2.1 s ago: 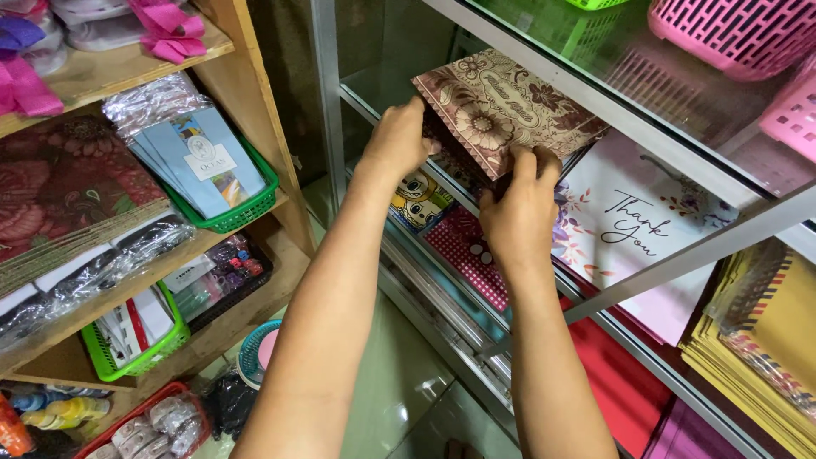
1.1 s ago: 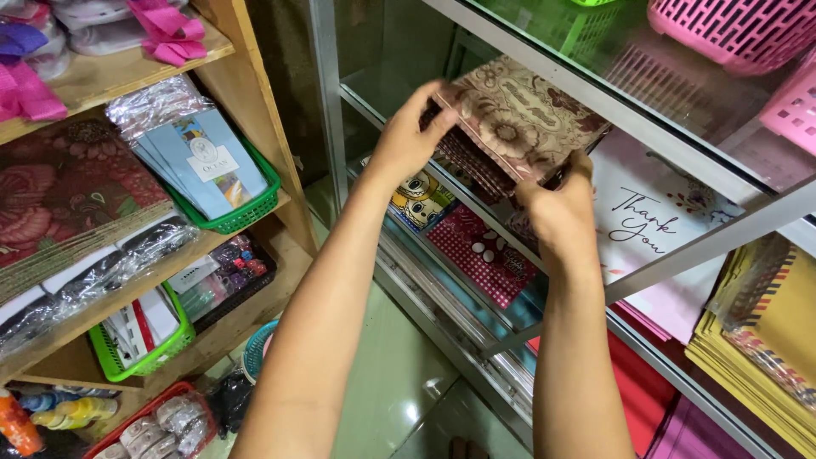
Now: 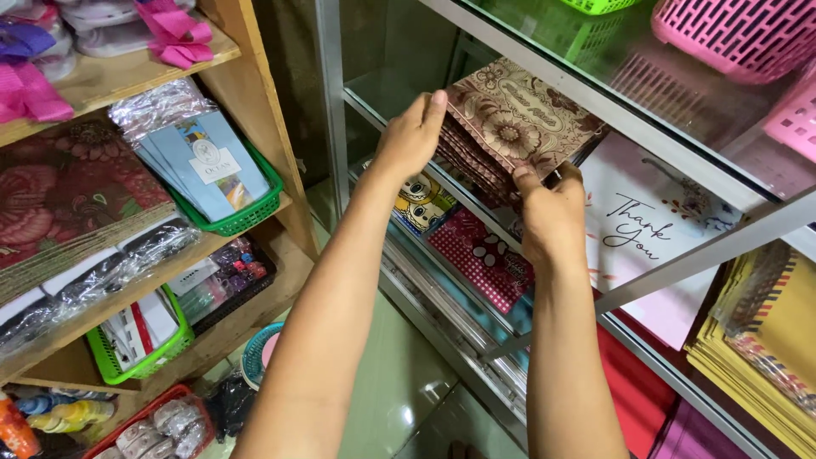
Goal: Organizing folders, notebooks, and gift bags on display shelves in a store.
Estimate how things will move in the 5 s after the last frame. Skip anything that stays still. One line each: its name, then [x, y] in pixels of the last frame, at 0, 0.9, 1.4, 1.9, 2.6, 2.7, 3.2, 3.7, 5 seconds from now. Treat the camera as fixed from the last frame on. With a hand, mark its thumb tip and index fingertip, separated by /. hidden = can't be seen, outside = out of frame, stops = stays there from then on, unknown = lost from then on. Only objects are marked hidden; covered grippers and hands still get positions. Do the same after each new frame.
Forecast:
stack of yellow and blue cartoon notebooks: [420, 201] [420, 201] [420, 201] [420, 201] [420, 201] [420, 201] [420, 201] [420, 201] [404, 180]
left hand: [442, 93]/[442, 99] [435, 99]/[431, 79] [454, 140]/[435, 89] [456, 111]/[442, 82] [444, 103]/[439, 82] [440, 101]/[432, 79] [393, 163]/[398, 165] [410, 243]/[413, 247] [409, 214]/[415, 219]
right hand: [522, 167]/[549, 153] [493, 172]/[534, 143] [488, 188]/[545, 164] [514, 164]/[553, 147] [496, 170]/[550, 157] [496, 171]/[554, 158] [455, 218]/[489, 191] [447, 278]/[451, 278] [441, 225]/[439, 201]

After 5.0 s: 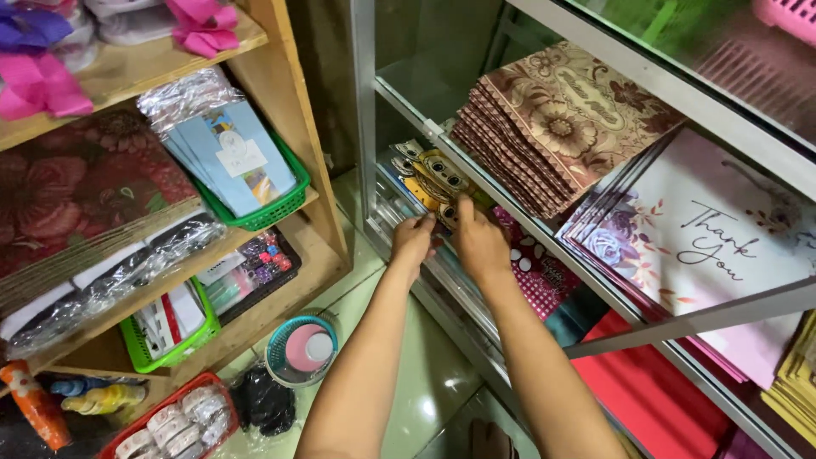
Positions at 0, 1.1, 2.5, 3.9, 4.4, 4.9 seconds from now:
left hand: [432, 214]/[438, 219] [429, 216]/[435, 214] [450, 226]/[431, 230] [430, 220]/[436, 221] [434, 213]/[441, 211] [445, 212]/[436, 210]
right hand: [466, 227]/[464, 202] [475, 218]/[477, 191] [461, 233]/[456, 209] stops

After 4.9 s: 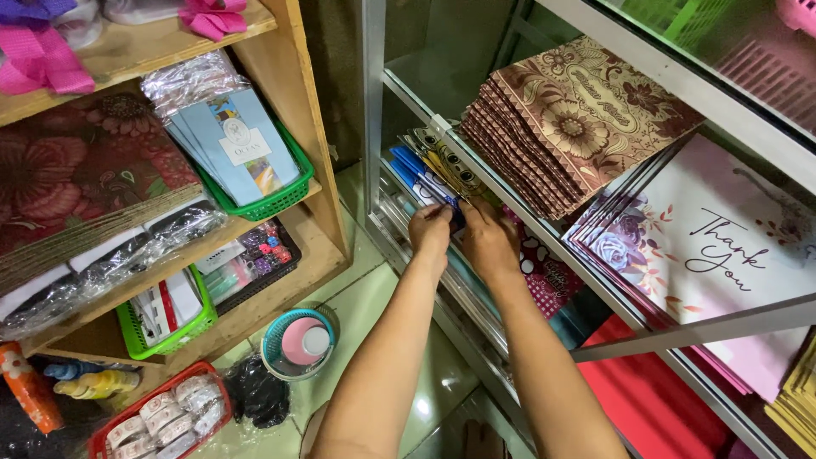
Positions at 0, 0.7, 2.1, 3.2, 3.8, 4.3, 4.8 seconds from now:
left hand: [449, 208]/[440, 206] [441, 213]/[444, 208] [421, 185]/[402, 173] [413, 175]/[388, 148] [420, 177]/[390, 147] [470, 250]/[480, 236] [476, 256]/[470, 242]
right hand: [472, 226]/[462, 202] [473, 226]/[463, 199] [466, 214]/[476, 201] [465, 228]/[460, 237] [460, 227]/[455, 229] [498, 267]/[501, 263] [495, 270]/[500, 263]

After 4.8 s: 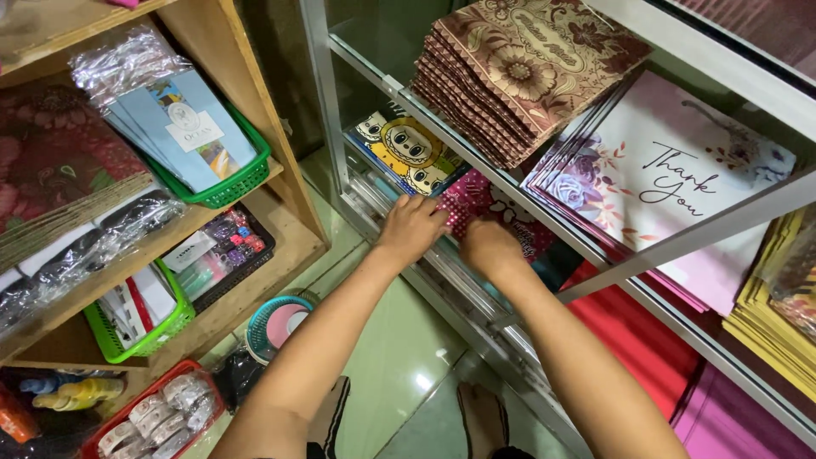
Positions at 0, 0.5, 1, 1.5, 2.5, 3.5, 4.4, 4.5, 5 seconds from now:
stack of red folders: [631, 338] [631, 338] [631, 338] [631, 338] [631, 338] [633, 343] [625, 335] [621, 337] [615, 358]
left hand: [448, 232]/[441, 218] [444, 208]/[433, 187] [424, 198]/[415, 182] [423, 200]/[411, 182] [474, 315]/[478, 301] [561, 352]/[545, 348] [565, 328]/[562, 321] [558, 332]/[556, 323] [521, 354]/[504, 321]
right hand: [468, 244]/[473, 236] [473, 244]/[475, 232] [470, 248]/[473, 234] [469, 246]/[472, 233] [544, 384]/[546, 338] [633, 421]/[662, 385] [613, 391]/[610, 369] [607, 398]/[601, 375] [583, 440]/[576, 411]

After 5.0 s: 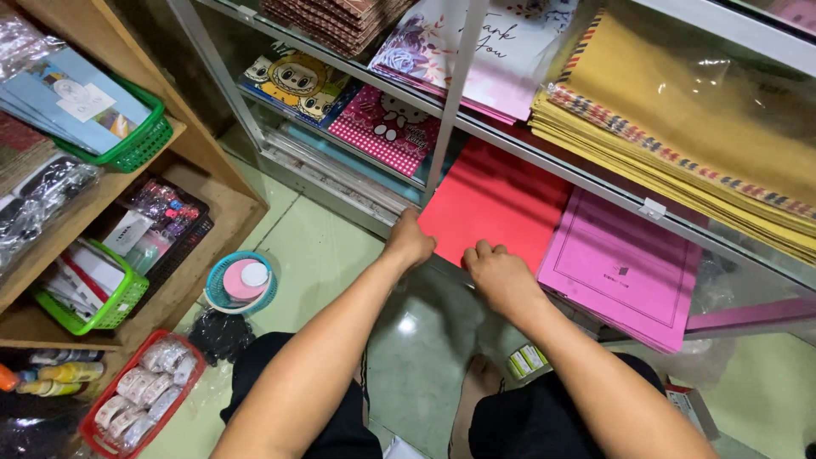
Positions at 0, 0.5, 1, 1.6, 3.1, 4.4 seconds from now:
left hand: [434, 236]/[416, 214] [429, 199]/[424, 201] [436, 187]/[418, 189] [428, 210]/[417, 209] [441, 195]/[428, 195] [446, 170]/[451, 180]
right hand: [485, 280]/[476, 260] [479, 266]/[480, 220] [474, 185]/[482, 172] [453, 206]/[454, 193] [440, 226]/[458, 196] [450, 221]/[464, 195]

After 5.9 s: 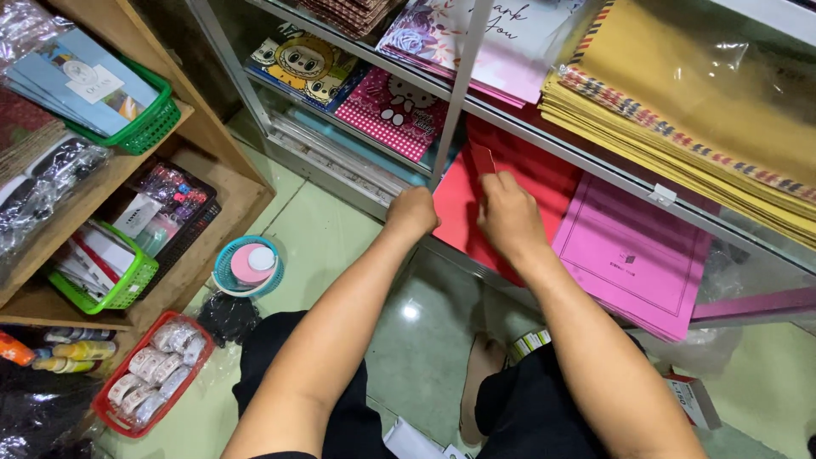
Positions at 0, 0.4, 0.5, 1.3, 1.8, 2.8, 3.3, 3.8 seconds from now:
left hand: [438, 223]/[422, 206] [428, 194]/[424, 190] [435, 192]/[429, 188] [431, 212]/[423, 201] [462, 167]/[464, 181] [459, 180]/[452, 183] [436, 224]/[421, 208] [432, 195]/[425, 192]
right hand: [483, 204]/[482, 180] [483, 202]/[481, 182] [483, 201]/[481, 181] [484, 204]/[483, 181] [471, 203]/[482, 179] [459, 206]/[483, 193] [485, 206]/[474, 155] [460, 205]/[479, 182]

